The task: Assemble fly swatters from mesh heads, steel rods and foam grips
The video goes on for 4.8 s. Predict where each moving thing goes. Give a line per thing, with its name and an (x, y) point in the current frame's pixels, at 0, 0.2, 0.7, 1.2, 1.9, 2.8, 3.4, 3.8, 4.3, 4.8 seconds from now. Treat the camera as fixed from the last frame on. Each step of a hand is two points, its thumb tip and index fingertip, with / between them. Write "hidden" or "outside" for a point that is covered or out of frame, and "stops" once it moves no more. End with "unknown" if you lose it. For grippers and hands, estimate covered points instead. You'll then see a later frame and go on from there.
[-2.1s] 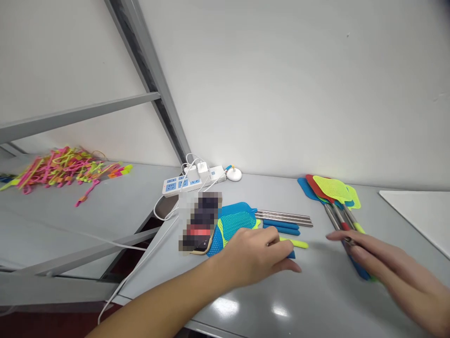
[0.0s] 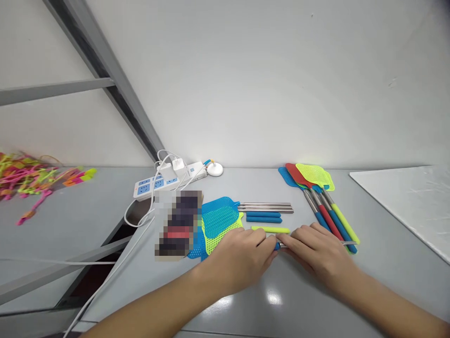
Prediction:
blue foam grip: (276, 246) (278, 250) (281, 251) (264, 236) (261, 251) (256, 236) (244, 231) (245, 241) (249, 242) (256, 240)
telescopic steel rod: (316, 243) (318, 247) (319, 245) (291, 232) (289, 250) (278, 214) (259, 204) (265, 211) (279, 221) (280, 223)
blue mesh swatter head: (219, 214) (219, 214) (219, 214) (219, 214) (219, 214) (219, 214) (215, 214) (261, 180) (309, 185) (311, 183)
left hand: (274, 251)/(268, 249) (277, 254)/(271, 252) (278, 255)/(274, 253) (266, 242)/(264, 235) (277, 269)/(280, 242) (264, 242)/(266, 236) (253, 235)/(259, 220) (257, 241)/(264, 226) (259, 236)/(270, 222) (261, 240)/(272, 225)
right hand: (294, 245)/(280, 240) (295, 249)/(279, 244) (295, 254)/(276, 231) (316, 231)/(312, 228) (302, 253)/(299, 255) (245, 210)/(242, 196) (218, 234)/(206, 198) (265, 194)/(259, 164) (332, 180)/(298, 175) (323, 189)/(316, 208)

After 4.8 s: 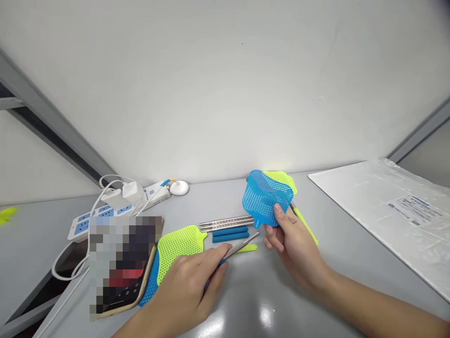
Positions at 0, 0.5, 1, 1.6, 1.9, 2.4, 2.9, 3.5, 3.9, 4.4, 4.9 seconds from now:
blue foam grip: (214, 272) (208, 268) (205, 272) (203, 278) (207, 285) (215, 297) (224, 311) (192, 296) (195, 287) stops
telescopic steel rod: (241, 245) (235, 237) (235, 237) (236, 241) (232, 245) (239, 257) (246, 283) (203, 231) (204, 229) (205, 231) (208, 234)
blue mesh swatter head: (267, 197) (287, 205) (284, 207) (286, 208) (281, 211) (291, 210) (290, 224) (215, 176) (217, 176) (219, 177) (224, 178)
left hand: (222, 270)/(232, 249) (216, 263)/(225, 241) (216, 262)/(225, 241) (216, 263)/(226, 244) (217, 266)/(225, 254) (227, 277)/(225, 295) (245, 300)/(250, 308) (207, 242)/(212, 241) (208, 242)/(213, 238) (210, 244)/(213, 237) (211, 246)/(215, 238)
right hand: (275, 204)/(273, 223) (274, 215)/(271, 225) (273, 219)/(275, 237) (272, 219)/(275, 241) (266, 224)/(278, 251) (266, 238)/(279, 262) (247, 255)/(255, 270) (293, 201)/(306, 213) (290, 206)/(303, 214) stops

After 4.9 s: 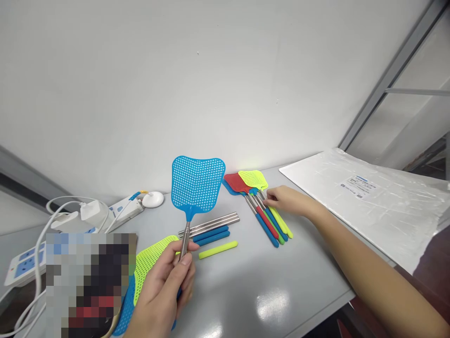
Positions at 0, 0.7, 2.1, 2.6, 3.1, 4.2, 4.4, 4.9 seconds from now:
telescopic steel rod: (185, 241) (204, 246) (256, 240) (320, 295) (310, 299) hidden outside outside
blue mesh swatter head: (197, 184) (226, 195) (308, 179) outside hidden hidden hidden hidden
left hand: (188, 253)/(194, 244) (204, 258)/(213, 250) (221, 285)/(223, 320) outside outside unknown
right hand: (265, 201)/(275, 206) (239, 238)/(236, 227) (225, 248)/(248, 268) (354, 222)/(377, 251) (428, 201)/(424, 235) outside outside (350, 293)/outside

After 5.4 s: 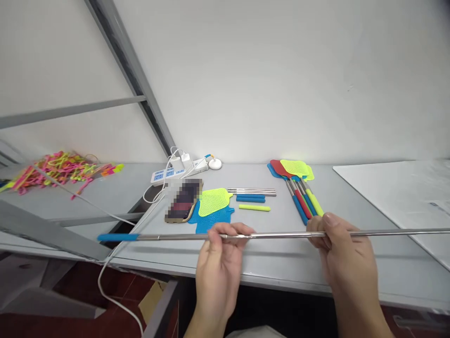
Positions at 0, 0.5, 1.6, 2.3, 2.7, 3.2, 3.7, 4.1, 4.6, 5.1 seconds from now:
blue foam grip: (118, 238) (118, 197) (139, 242) (222, 251) (228, 264) (150, 247) (179, 235) (255, 246) (253, 241) (253, 254)
telescopic steel rod: (288, 235) (277, 215) (320, 237) (381, 272) (389, 264) (285, 242) (294, 243) (317, 259) (302, 250) (300, 244)
blue mesh swatter head: hidden outside hidden outside outside outside outside (423, 279) (396, 267) (376, 227)
left hand: (213, 230)/(235, 236) (173, 201)/(188, 205) (162, 233)/(177, 231) (223, 246)/(254, 252) (236, 254)/(258, 252) (161, 237)/(161, 237) (168, 223)/(168, 237) (238, 229)/(250, 250) (234, 224)/(247, 240) (251, 255)/(247, 246)
right hand: (324, 216)/(329, 247) (386, 201)/(389, 239) (392, 210)/(387, 235) (373, 247)/(349, 254) (379, 236)/(342, 225) outside/(434, 212) (445, 246)/(419, 226) (356, 253)/(332, 242) (340, 248)/(311, 229) (343, 230)/(324, 204)

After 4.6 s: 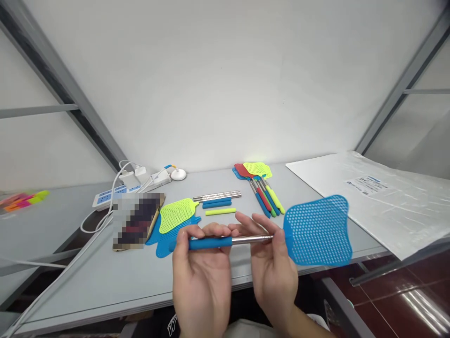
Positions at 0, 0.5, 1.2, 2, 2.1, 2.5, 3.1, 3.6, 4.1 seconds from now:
blue foam grip: (208, 242) (214, 257) (247, 240) hidden hidden hidden hidden hidden hidden
telescopic steel rod: (252, 238) (255, 234) (274, 212) (265, 184) (264, 184) (261, 185) hidden hidden hidden
blue mesh swatter head: (317, 232) (306, 205) (332, 162) (254, 170) (253, 170) (252, 170) (246, 171) (246, 171) hidden
lime green foam grip: (221, 211) (221, 211) (221, 211) (221, 211) (221, 211) (221, 211) (230, 225) (226, 243) (220, 239)
telescopic steel rod: hidden hidden hidden hidden hidden hidden hidden (218, 198) (211, 175)
left hand: (187, 231)/(202, 243) (211, 258)/(209, 252) (239, 237)/(248, 239) (237, 247)/(236, 229) (238, 247)/(236, 228) (239, 247)/(236, 227) (238, 238)/(239, 221) (224, 245)/(229, 242) (219, 241)/(225, 235)
right hand: (282, 228)/(258, 218) (284, 213)/(270, 195) (249, 227)/(240, 206) (270, 190)/(266, 187) (269, 191)/(265, 187) (269, 195)/(261, 193) (241, 188)/(236, 183) (216, 197)/(215, 200) (221, 180)/(219, 180)

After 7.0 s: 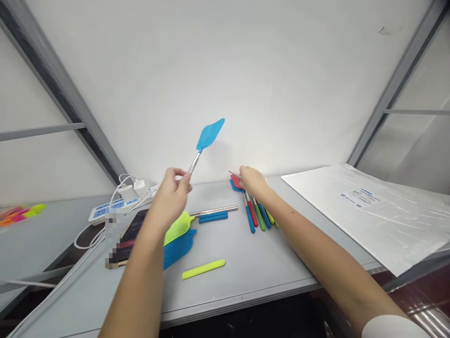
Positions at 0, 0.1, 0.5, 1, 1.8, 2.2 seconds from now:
blue foam grip: hidden hidden (189, 245) (185, 252) (179, 264) (197, 240)
telescopic steel rod: (193, 164) (183, 168) (223, 228) (152, 214) (195, 223) (208, 212)
blue mesh swatter head: (210, 134) (206, 134) (259, 206) (186, 163) (212, 181) (224, 183)
telescopic steel rod: (238, 176) (227, 178) (204, 183) (207, 180) (246, 170) (242, 178)
left hand: (192, 175)/(190, 176) (179, 177)/(179, 180) (206, 234)/(201, 251) (142, 235)/(150, 235) (188, 232)/(196, 237) (200, 219)/(209, 228)
right hand: (239, 181)/(241, 175) (229, 185)/(231, 177) (207, 193)/(208, 184) (207, 190)/(208, 181) (249, 177)/(250, 174) (246, 183)/(246, 182)

